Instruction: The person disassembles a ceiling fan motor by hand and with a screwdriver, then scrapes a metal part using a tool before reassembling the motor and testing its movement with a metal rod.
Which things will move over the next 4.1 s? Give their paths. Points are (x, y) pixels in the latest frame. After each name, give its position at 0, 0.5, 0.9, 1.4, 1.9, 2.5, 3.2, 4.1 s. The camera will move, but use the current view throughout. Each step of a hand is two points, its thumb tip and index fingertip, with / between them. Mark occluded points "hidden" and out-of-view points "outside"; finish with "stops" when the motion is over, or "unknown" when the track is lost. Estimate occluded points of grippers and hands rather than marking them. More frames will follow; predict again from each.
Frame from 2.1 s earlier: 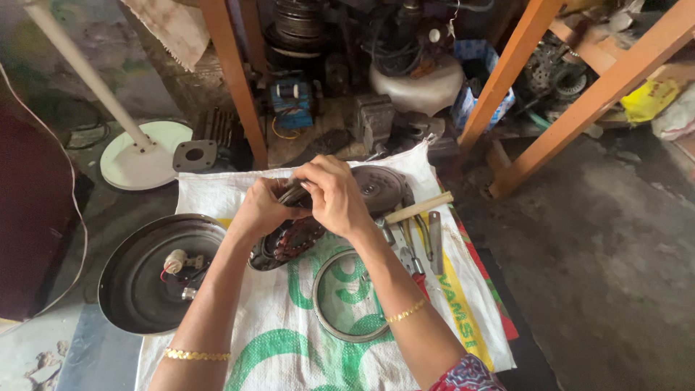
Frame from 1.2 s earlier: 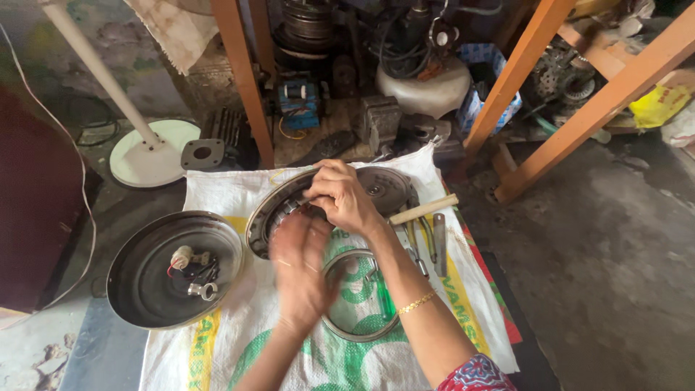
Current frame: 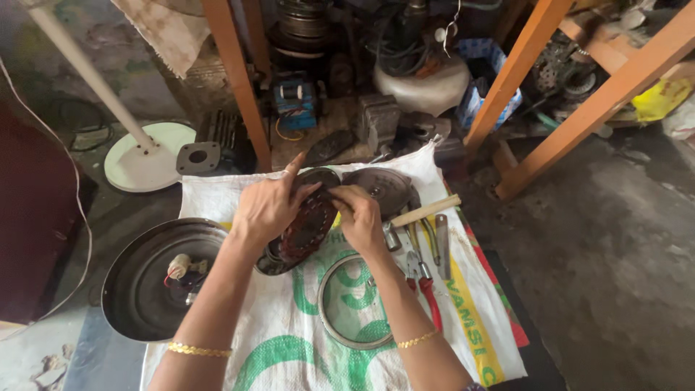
small dark scraping strip: hidden (350, 196) (352, 195) (318, 189) hidden hidden hidden hidden
left hand: (310, 182)/(299, 162) (302, 189)/(304, 166) (309, 216)/(286, 157) (310, 204)/(291, 180) (319, 202)/(304, 183) (322, 196)/(309, 177) (324, 197)/(310, 176) (327, 196)/(316, 180)
right hand: (335, 200)/(331, 189) (349, 194)/(350, 187) (341, 195)/(341, 184) (323, 189)/(319, 182) (330, 185)/(320, 178) (340, 186)/(328, 175) (341, 199)/(327, 183) (344, 192)/(330, 177)

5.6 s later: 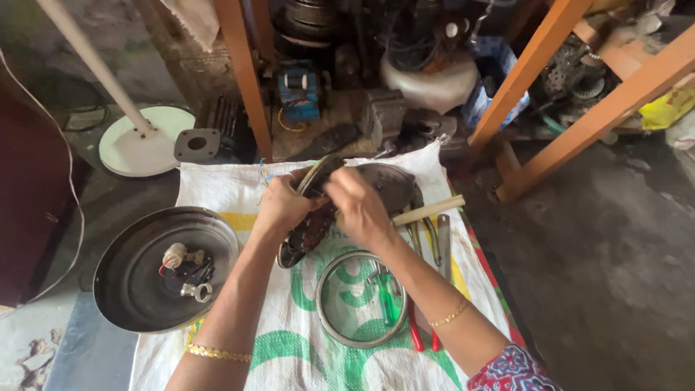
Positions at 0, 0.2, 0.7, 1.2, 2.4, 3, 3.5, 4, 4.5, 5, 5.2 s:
round fan motor housing with copper-wound stator: (311, 217) (312, 220) (310, 217) (308, 217) (307, 206) (301, 205) (310, 202) (315, 204) stops
small dark scraping strip: hidden hidden hidden hidden (369, 177) (322, 212) (328, 215) (335, 214) (334, 211) (331, 201) (331, 198)
left hand: (326, 204)/(314, 175) (325, 202)/(317, 173) (327, 201)/(317, 174) (321, 210)/(315, 179) (311, 177)/(290, 154) (291, 167)/(283, 154) (303, 160)/(293, 158) (299, 154)/(297, 154) (308, 158)/(299, 155) (301, 151)/(300, 151) (302, 151)/(300, 150)
right hand: (342, 203)/(331, 189) (340, 214)/(324, 202) (344, 204)/(332, 189) (343, 192)/(336, 188) (374, 184)/(373, 179) (315, 216)/(331, 199) (324, 217)/(330, 217) (323, 212)/(335, 220) (324, 209)/(340, 215) (329, 204)/(335, 203) (326, 200)/(333, 202)

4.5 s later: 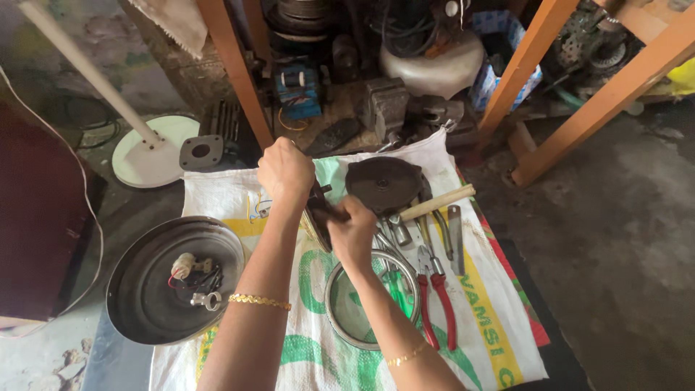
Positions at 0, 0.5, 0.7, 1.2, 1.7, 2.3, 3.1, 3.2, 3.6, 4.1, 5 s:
small dark scraping strip: (333, 213) (329, 203) (329, 200) (334, 189) (326, 200) (322, 190) (328, 194) (327, 189) (326, 195) (328, 212) (342, 237)
right hand: (322, 211)/(340, 217) (328, 206)/(333, 204) (324, 202)/(331, 204) (319, 193)/(334, 202) (319, 206)/(321, 198) (322, 195)/(321, 191) (322, 195)/(330, 196) (323, 191)/(326, 186) (324, 197)/(329, 194) (322, 211)/(330, 212) (324, 237)/(339, 244)

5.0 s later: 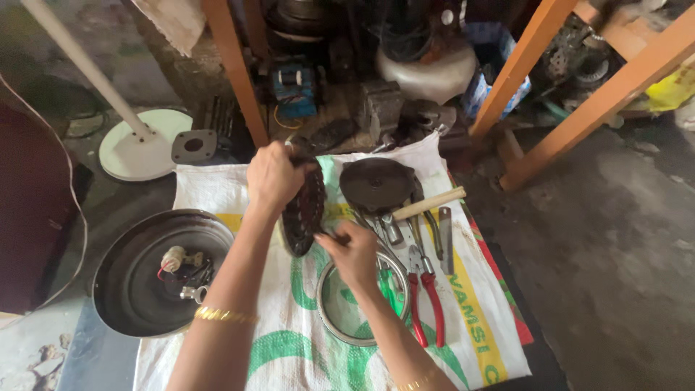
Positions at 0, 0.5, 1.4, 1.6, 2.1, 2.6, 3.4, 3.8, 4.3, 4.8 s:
round fan motor housing with copper-wound stator: (303, 201) (286, 218) (288, 231) (287, 235) (291, 234) (292, 234) (295, 224) (304, 226) stops
small dark scraping strip: (338, 237) (358, 213) hidden hidden hidden hidden (346, 242) stops
left hand: (313, 163)/(302, 152) (282, 227)/(245, 137) (303, 254)/(219, 223) (299, 259)/(223, 235) (294, 256)/(231, 236) (292, 251)/(233, 236) (255, 255)/(255, 254) (253, 252)/(260, 254) (254, 253)/(259, 253) (251, 251)/(253, 247)
right hand: (320, 237)/(335, 245) (339, 216)/(356, 196) (304, 185)/(307, 201) (303, 187)/(307, 201) (308, 189)/(310, 205) (311, 188)/(312, 203) (304, 165)/(311, 173) (338, 155)/(328, 172) (368, 187)/(348, 188) (361, 194)/(355, 189)

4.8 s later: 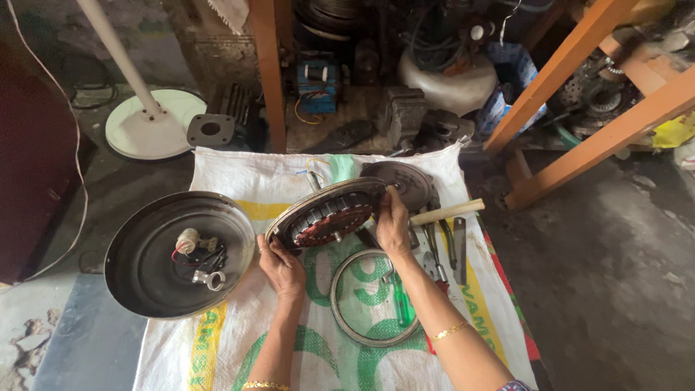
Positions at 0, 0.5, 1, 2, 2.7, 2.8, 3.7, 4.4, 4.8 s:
round fan motor housing with copper-wound stator: (328, 215) (327, 216) (327, 216) (326, 214) (324, 209) (323, 209) (322, 209) (314, 199) (291, 199)
right hand: (386, 194)/(379, 189) (385, 194)/(378, 190) (386, 193)/(380, 190) (385, 193)/(378, 192) (357, 215)/(371, 188) (353, 217)/(369, 188) (346, 227)/(359, 195) (346, 224)/(366, 185) (328, 233)/(345, 195)

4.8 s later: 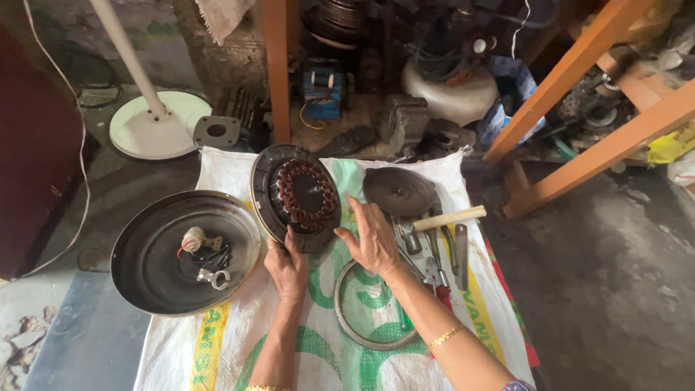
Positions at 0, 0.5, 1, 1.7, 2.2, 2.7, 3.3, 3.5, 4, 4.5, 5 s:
round fan motor housing with copper-wound stator: (298, 199) (300, 203) (317, 206) (332, 209) (320, 207) (321, 213) (317, 212) (318, 214) (320, 220) stops
long grey metal file: hidden hidden hidden hidden hidden (562, 349) (496, 309) (497, 313) (464, 262) (402, 256) (394, 306)
left hand: (289, 231)/(287, 231) (291, 237)/(263, 221) (267, 213)/(271, 199) (309, 192)/(303, 171) (287, 180)/(278, 173) (296, 246)/(263, 229) (291, 249)/(255, 230) (292, 248)/(256, 232) (326, 285)/(292, 268) (380, 313)/(378, 300) (364, 316)/(352, 308)
right hand: (334, 232)/(350, 195) (333, 145)/(332, 147) (376, 166)/(364, 172) (379, 188)/(369, 193) (389, 209)/(371, 214) (386, 219)/(369, 230) (430, 248)/(438, 236) (463, 287)/(481, 271) (454, 268)/(463, 262) (411, 227)/(404, 225) (380, 315)/(373, 305)

